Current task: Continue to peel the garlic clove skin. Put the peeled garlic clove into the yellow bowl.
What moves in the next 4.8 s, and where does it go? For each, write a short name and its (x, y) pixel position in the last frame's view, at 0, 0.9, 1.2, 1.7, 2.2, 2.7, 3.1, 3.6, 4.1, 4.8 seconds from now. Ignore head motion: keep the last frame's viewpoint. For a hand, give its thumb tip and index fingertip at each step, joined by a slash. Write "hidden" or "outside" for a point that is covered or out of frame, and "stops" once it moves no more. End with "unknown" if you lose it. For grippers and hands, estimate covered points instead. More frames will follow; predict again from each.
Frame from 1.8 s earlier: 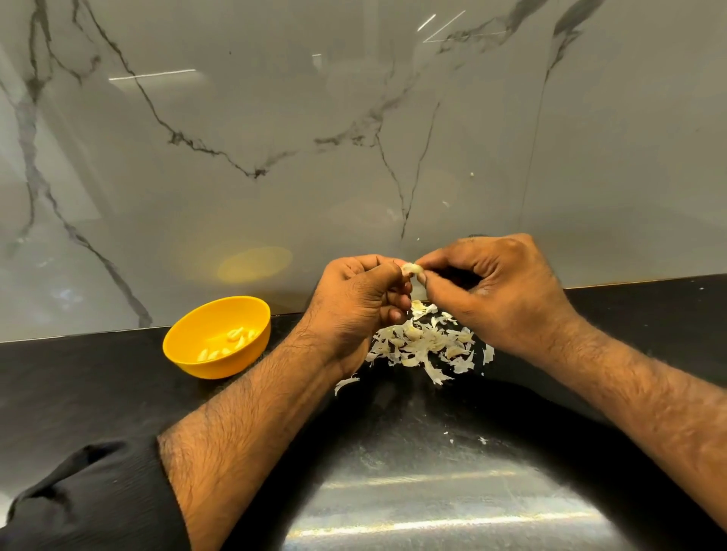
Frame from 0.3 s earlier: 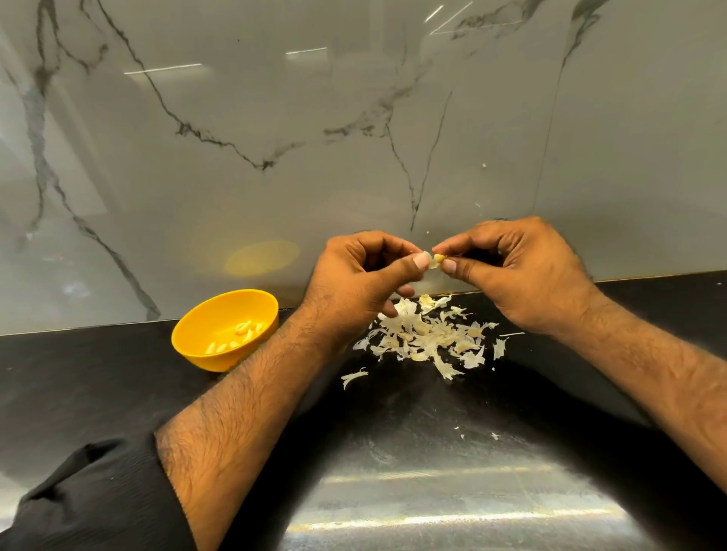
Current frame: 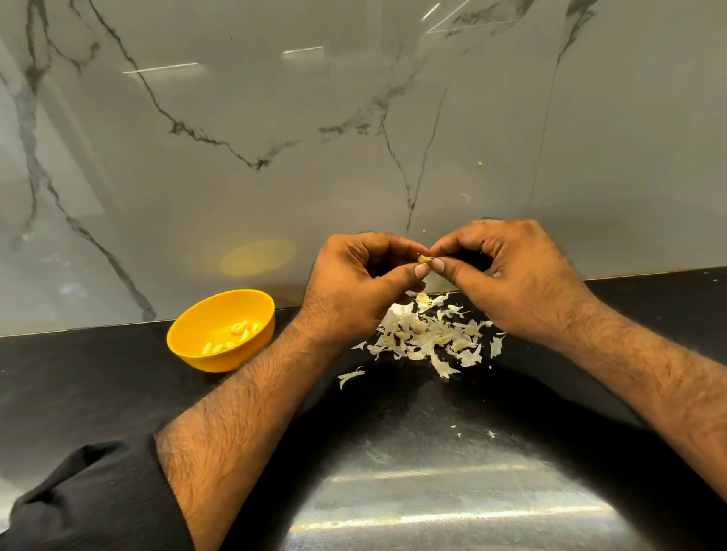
small garlic clove: (425, 260) (414, 246) (411, 245) (437, 267) hidden hidden hidden hidden hidden hidden
plump garlic clove: hidden hidden hidden hidden hidden hidden hidden hidden (416, 290) (416, 274)
left hand: (420, 269)/(420, 258) (403, 262)/(405, 244) (402, 264)/(404, 248) (423, 281)/(408, 276) (333, 262)/(315, 273) (165, 265)/(148, 284) (327, 259)/(302, 276) (402, 282)/(381, 291) (407, 285)/(390, 289) (408, 282)/(404, 269)
right hand: (434, 258)/(429, 257) (447, 290)/(457, 287) (449, 285)/(466, 284) (443, 260)/(427, 264) (405, 285)/(409, 286) (228, 307)/(225, 302) (424, 284)/(418, 278) (424, 319)/(432, 318) (420, 294)/(425, 290) (431, 291)/(428, 273)

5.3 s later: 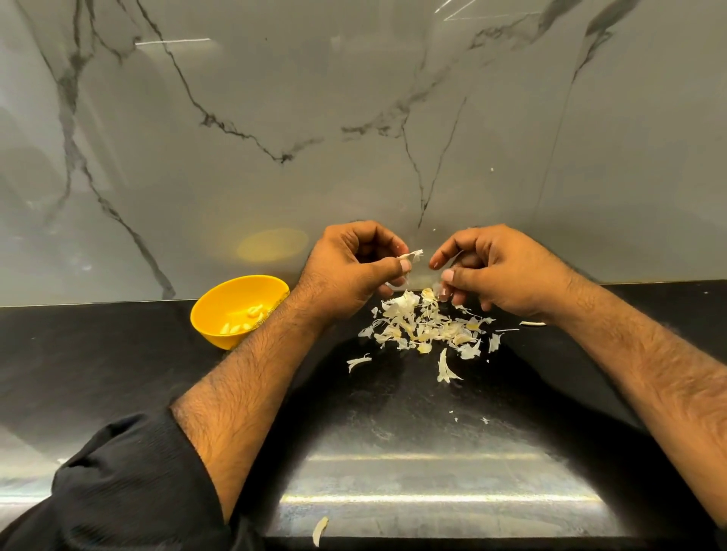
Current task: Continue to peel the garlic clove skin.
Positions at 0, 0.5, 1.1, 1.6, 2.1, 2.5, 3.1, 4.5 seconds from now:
plump garlic clove: (409, 256) (421, 261) (425, 263) (417, 257) (416, 255) (408, 258) (464, 272) (467, 264)
left hand: (402, 266)/(399, 257) (408, 271)/(402, 259) (416, 266)/(415, 257) (411, 260)/(411, 257) (409, 259)/(413, 254) (400, 272)/(403, 252) (423, 282)/(404, 262) (411, 280)/(396, 279)
right hand: (445, 275)/(437, 266) (443, 252)/(432, 257) (435, 272)/(436, 259) (428, 261)/(422, 261) (442, 256)/(440, 268) (428, 270)/(423, 254) (460, 274)/(460, 263) (469, 266)/(467, 264)

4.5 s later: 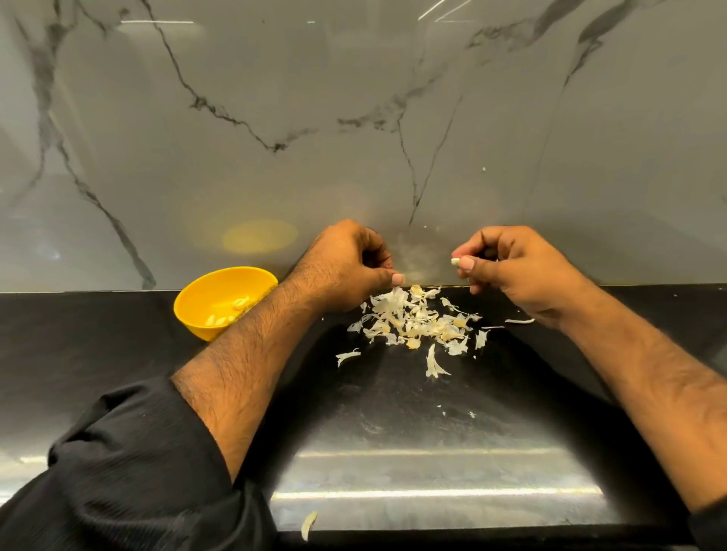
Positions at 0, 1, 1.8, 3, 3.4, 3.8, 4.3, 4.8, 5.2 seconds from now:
plump garlic clove: (457, 261) (426, 215) (402, 231) (410, 237) (411, 230) (410, 230) (412, 235) (409, 244) (411, 249)
left hand: (402, 276)/(387, 274) (387, 231)/(384, 233) (390, 232)/(393, 232) (388, 234)/(391, 240) (403, 240)/(404, 229) (404, 243)/(397, 234) (406, 249)/(404, 236) (396, 252)/(401, 237) (393, 252)/(402, 238)
right hand: (459, 264)/(457, 261) (433, 230)/(421, 219) (410, 239)/(415, 234) (416, 243)/(411, 241) (420, 242)/(410, 250) (421, 244)/(410, 251) (424, 251)/(416, 251) (423, 249)/(413, 257) (425, 248)/(415, 259)

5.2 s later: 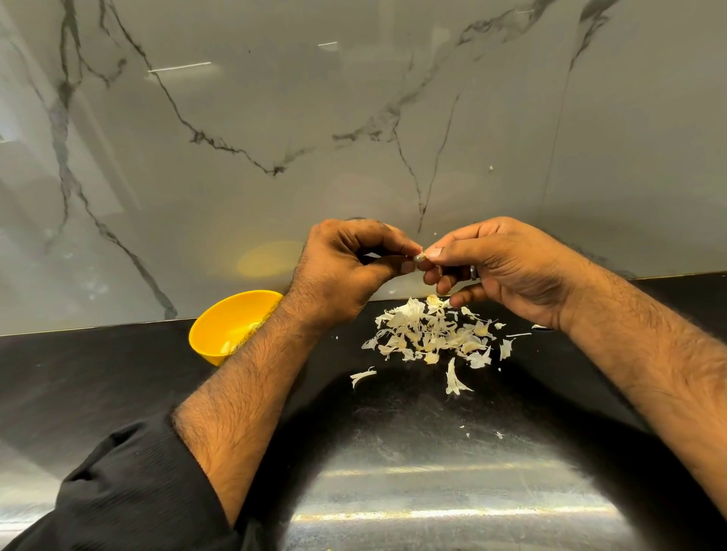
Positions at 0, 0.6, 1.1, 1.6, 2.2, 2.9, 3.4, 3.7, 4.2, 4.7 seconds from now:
plump garlic clove: (419, 259) (420, 266) (421, 252) (415, 247) (407, 237) (416, 252) (418, 252) (421, 247) (421, 236) (420, 235)
left hand: (401, 263)/(410, 249) (406, 265)/(415, 255) (413, 261)/(415, 247) (399, 246)/(406, 232) (397, 244)/(397, 229) (406, 251)/(409, 253) (401, 252)/(407, 257) (398, 253)/(404, 260) (403, 266)/(398, 254) (402, 251)/(404, 241)
right hand: (434, 257)/(424, 269) (426, 265)/(424, 277) (427, 257)/(421, 272) (430, 254)/(422, 269) (426, 279)/(433, 256) (423, 261)/(423, 255) (432, 259)/(423, 262) (433, 253)/(422, 261) (433, 246)/(421, 257) (432, 245)/(426, 240)

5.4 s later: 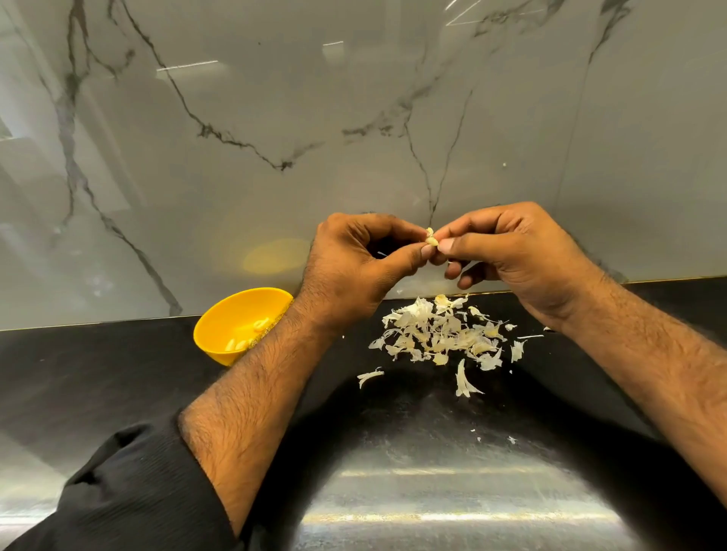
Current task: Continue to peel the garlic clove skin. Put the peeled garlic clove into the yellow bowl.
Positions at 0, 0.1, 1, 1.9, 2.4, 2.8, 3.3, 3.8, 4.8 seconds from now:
plump garlic clove: (432, 241) (429, 238) (427, 241) (429, 243) (431, 247) (432, 251) (429, 238) (433, 240) (524, 434)
left hand: (422, 251)/(420, 238) (421, 249)/(419, 236) (419, 250)/(419, 237) (413, 252)/(420, 239) (416, 254)/(422, 246) (416, 254)/(422, 246) (410, 244)/(416, 233) (423, 250)/(423, 240) (404, 254)/(405, 241)
right hand: (444, 243)/(436, 247) (442, 240)/(433, 247) (444, 239)/(436, 249) (439, 237)/(438, 249) (437, 244)/(436, 250) (438, 242)/(442, 257) (443, 228)/(436, 247) (438, 243)/(438, 244) (451, 273)/(462, 268)

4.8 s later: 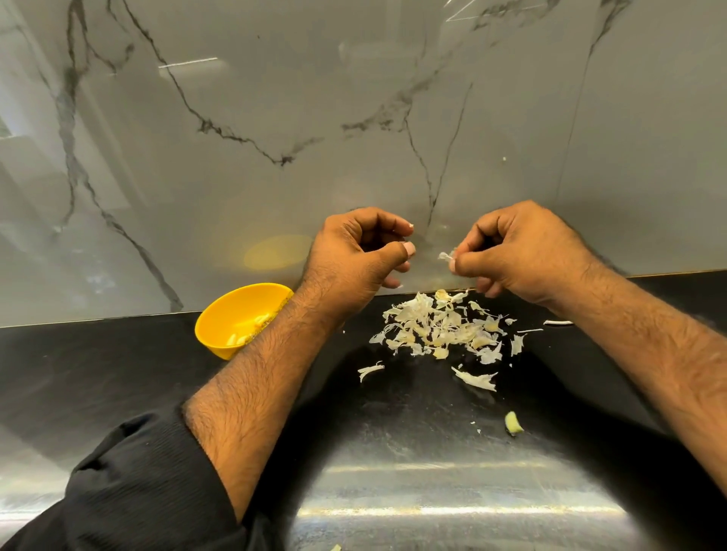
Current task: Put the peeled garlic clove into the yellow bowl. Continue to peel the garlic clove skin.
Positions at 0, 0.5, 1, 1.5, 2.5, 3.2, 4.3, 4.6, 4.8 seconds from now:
plump garlic clove: (512, 423) (512, 423) (512, 423) (456, 352) (378, 254) (331, 322) hidden hidden hidden
left hand: (405, 248)/(405, 236) (418, 258)/(412, 252) (425, 266)/(396, 277) (455, 291)/(446, 260) (319, 223)/(314, 226) (264, 217)/(256, 231) (267, 213)/(260, 237) (369, 228)/(357, 247) (387, 235)/(374, 250)
right hand: (451, 268)/(462, 262) (454, 286)/(463, 267) (449, 272)/(474, 274) (520, 446)/(515, 402) (385, 258)/(377, 253) (328, 285)/(327, 284) (375, 268)/(360, 272) (443, 263)/(438, 260) (432, 300)/(430, 297)

